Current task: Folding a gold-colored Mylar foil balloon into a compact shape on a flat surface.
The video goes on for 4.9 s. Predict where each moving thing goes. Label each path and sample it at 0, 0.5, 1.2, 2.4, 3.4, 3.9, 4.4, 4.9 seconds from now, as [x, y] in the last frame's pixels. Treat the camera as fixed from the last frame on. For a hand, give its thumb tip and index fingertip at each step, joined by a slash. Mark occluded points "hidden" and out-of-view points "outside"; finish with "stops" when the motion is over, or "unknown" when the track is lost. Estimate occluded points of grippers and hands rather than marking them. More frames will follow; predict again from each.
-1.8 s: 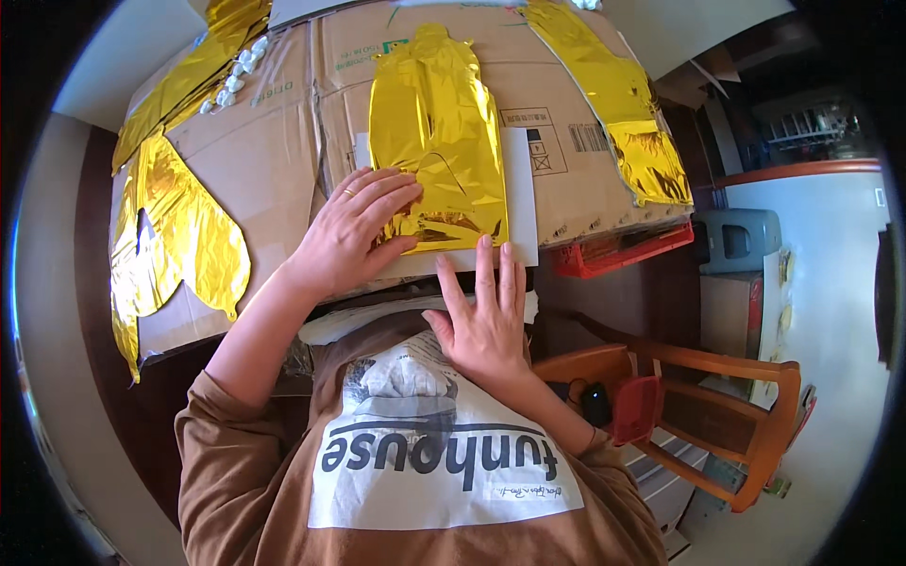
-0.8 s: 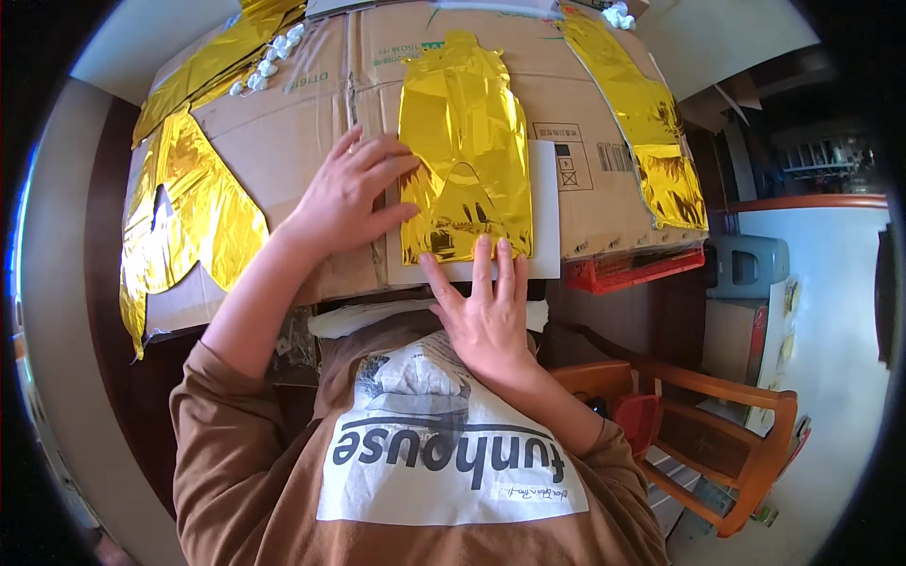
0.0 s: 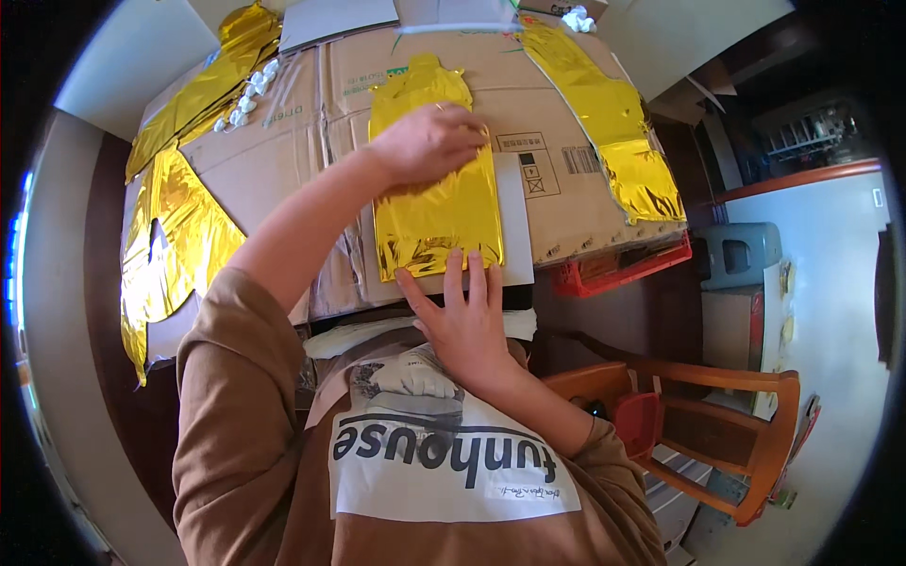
gold foil letter balloon: [436, 187] [435, 173] [457, 242] [455, 363] [448, 391] [445, 392] [447, 352] [439, 340]
white cardboard backing card: [514, 219] [514, 219] [529, 292] [530, 405] [529, 411] [527, 406] [535, 371] [523, 359]
left hand: [472, 156]/[483, 142] [396, 245]/[404, 207] [415, 318]/[420, 280] [399, 355]/[404, 313] [381, 373]/[378, 337] [379, 372]/[377, 353] [377, 302]/[390, 292] [378, 309]/[386, 295]
right hand: [427, 319]/[404, 270] [429, 312]/[426, 251] [515, 292]/[525, 265] [523, 362]/[525, 329] [527, 356]/[525, 350] [534, 343]/[519, 349] [528, 290]/[513, 285] [501, 307]/[496, 291]

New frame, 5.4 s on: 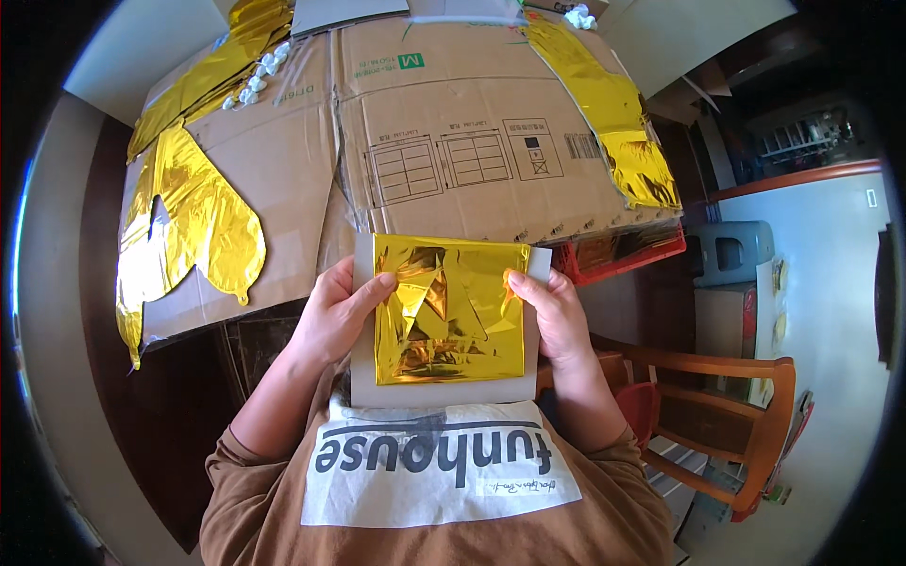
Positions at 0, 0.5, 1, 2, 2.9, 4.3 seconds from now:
gold foil letter balloon: [450, 310] [451, 305] [456, 203] [462, 210] [453, 222] [447, 219]
white cardboard backing card: [531, 325] [531, 324] [535, 222] [531, 191] [525, 190] [519, 185]
left hand: [392, 275]/[399, 267] [392, 270]/[401, 265] [399, 188]/[376, 141] [442, 209]/[431, 152] [471, 169]/[458, 157] [442, 157]/[414, 155]
right hand: [512, 275]/[505, 273] [512, 266]/[503, 261] [497, 167]/[499, 166] [484, 274]/[498, 208] [490, 295]/[496, 220] [494, 285]/[491, 215]

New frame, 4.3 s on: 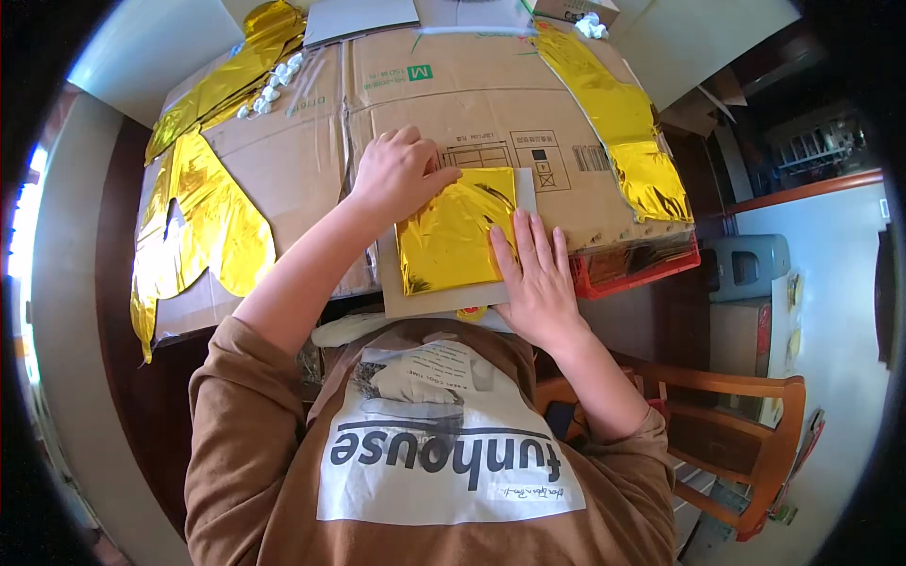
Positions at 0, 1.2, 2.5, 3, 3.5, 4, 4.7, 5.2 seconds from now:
white cardboard backing card: [527, 198] [535, 246] [527, 235] [522, 231] [522, 229] [535, 231] [525, 234] [524, 233]
left hand: [450, 170]/[423, 167] [429, 188]/[426, 186] [405, 179]/[398, 169] [431, 216]/[418, 169] [449, 232]/[428, 171] [495, 173]/[493, 162] [487, 176]/[465, 177] [476, 178]/[460, 164]
right hand: [501, 298]/[498, 228] [518, 279]/[512, 275] [507, 270]/[506, 267] [501, 267]/[501, 266] [503, 266]/[501, 263] [512, 269]/[509, 272] [510, 270]/[506, 272] [507, 266]/[504, 265]

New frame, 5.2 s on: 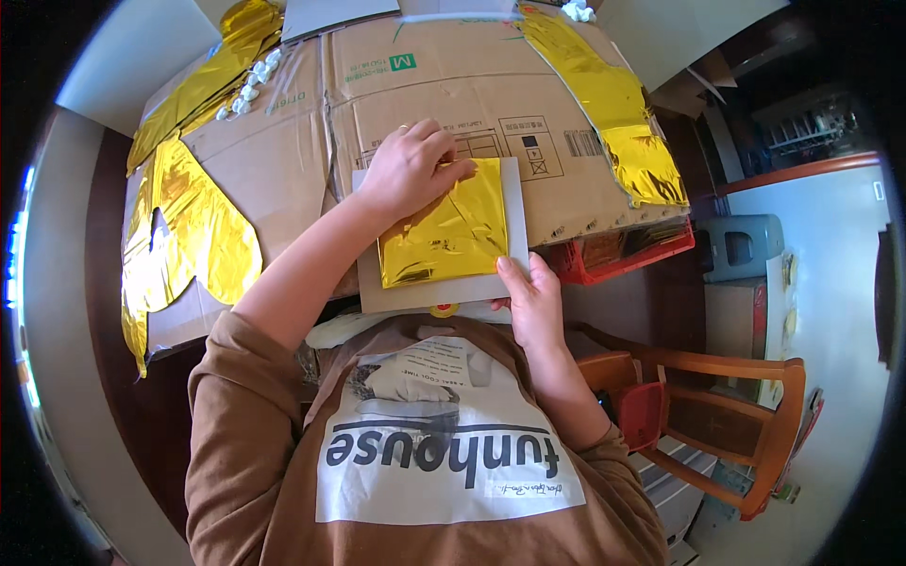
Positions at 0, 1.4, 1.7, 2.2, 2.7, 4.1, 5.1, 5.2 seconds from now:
gold foil letter balloon: [444, 226] [454, 218] [443, 220] [431, 222] [448, 220] [449, 218] [448, 171] [445, 176]
white cardboard backing card: [517, 222] [512, 188] [447, 291] [437, 293] [517, 227] [468, 138] [466, 105] [462, 108]
left hand: [464, 168]/[447, 154] [458, 260]/[450, 172] [455, 271]/[445, 173] [430, 267]/[409, 163] [457, 249]/[425, 165] [454, 246]/[421, 166] [421, 137]/[407, 90] [419, 142]/[406, 95]
right hand: [500, 257]/[496, 256] [501, 210]/[526, 171] [455, 215]/[483, 155] [452, 217]/[484, 155] [534, 225]/[557, 204] [521, 205]/[536, 200] [494, 151]/[511, 112] [469, 167]/[486, 117]

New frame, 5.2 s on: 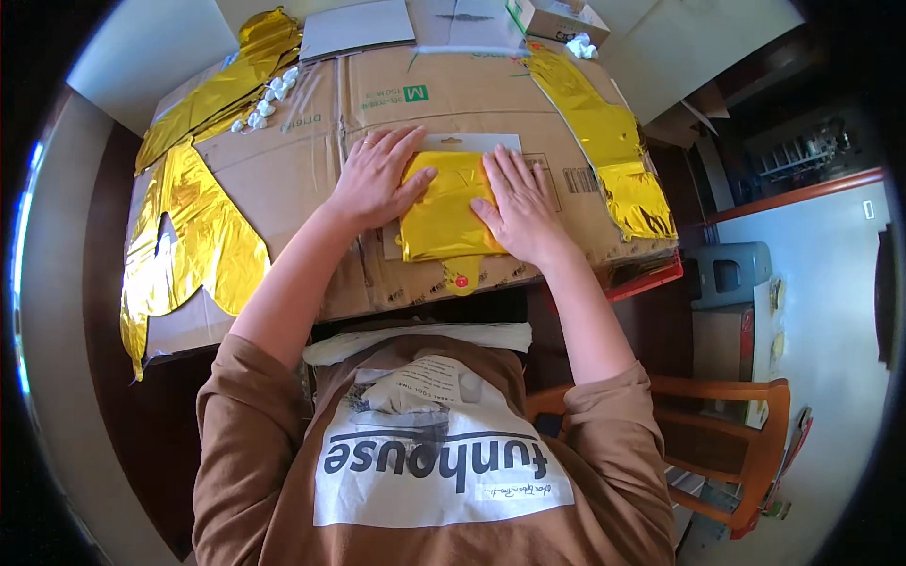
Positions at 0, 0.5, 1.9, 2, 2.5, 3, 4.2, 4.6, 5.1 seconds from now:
gold foil letter balloon: [452, 207] [451, 209] [458, 212] [454, 212] [460, 213] [464, 214] [471, 222] [470, 220] [463, 212]
white cardboard backing card: [471, 143] [458, 149] [448, 156] [449, 154] [522, 176] [539, 204] [536, 204] [538, 203] [483, 138]
left hand: [430, 173]/[419, 127] [412, 190]/[411, 147] [397, 178]/[415, 152] [398, 178]/[418, 153] [393, 187]/[415, 164] [390, 186]/[409, 169] [403, 194]/[413, 173] stops
right hand: [475, 200]/[493, 152] [472, 201]/[491, 152] [478, 195]/[491, 150] [484, 193]/[493, 148] [509, 258]/[491, 224] [490, 161]/[483, 143] [483, 175]/[483, 170] [478, 172]/[480, 171] [494, 228]/[469, 187]

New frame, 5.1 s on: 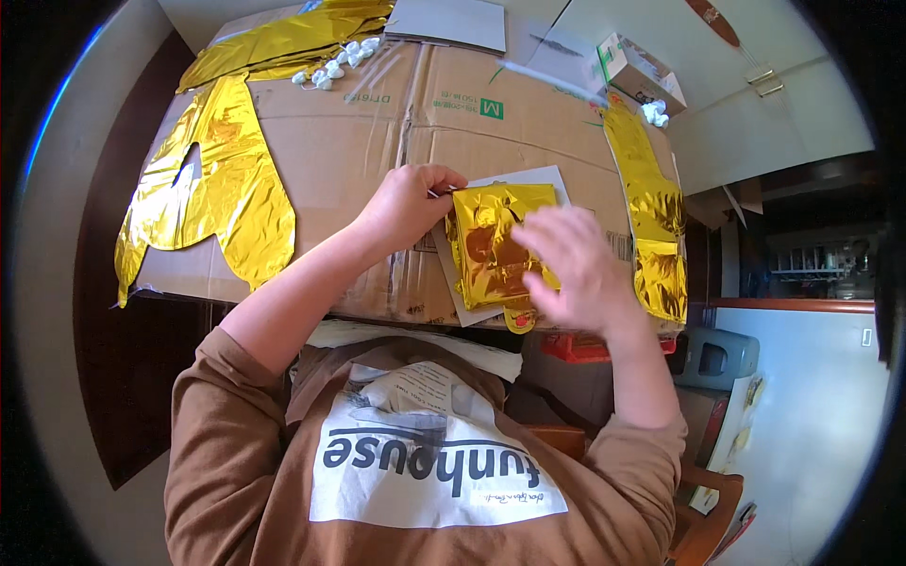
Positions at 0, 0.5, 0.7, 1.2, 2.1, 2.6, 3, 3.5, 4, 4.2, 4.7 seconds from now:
gold foil letter balloon: [503, 243] [510, 231] [509, 229] [512, 224] [511, 222] [510, 227] [513, 228] [505, 230] [503, 227] stops
white cardboard backing card: [545, 178] [574, 229] [576, 224] [577, 223] [577, 223] [577, 223] [577, 223] [579, 226] [573, 222] [572, 221] [569, 214]
left hand: [448, 202]/[458, 186] [450, 191]/[460, 181] [449, 189]/[458, 180] [458, 186]/[464, 184] [451, 184]/[462, 189] [448, 184]/[456, 192] [462, 185]/[458, 197] [462, 187]/[458, 198] [453, 196]/[443, 214] [444, 198]/[426, 212] [434, 196]/[416, 198]
right hand: [530, 271]/[521, 226] [507, 290]/[498, 264] [514, 284]/[509, 256] [532, 267]/[529, 249] [532, 261]/[532, 236] [522, 270]/[524, 245] [522, 274]/[522, 247] [488, 266]/[518, 216] [474, 275]/[491, 219] [473, 273]/[487, 219] [473, 270]/[482, 217]

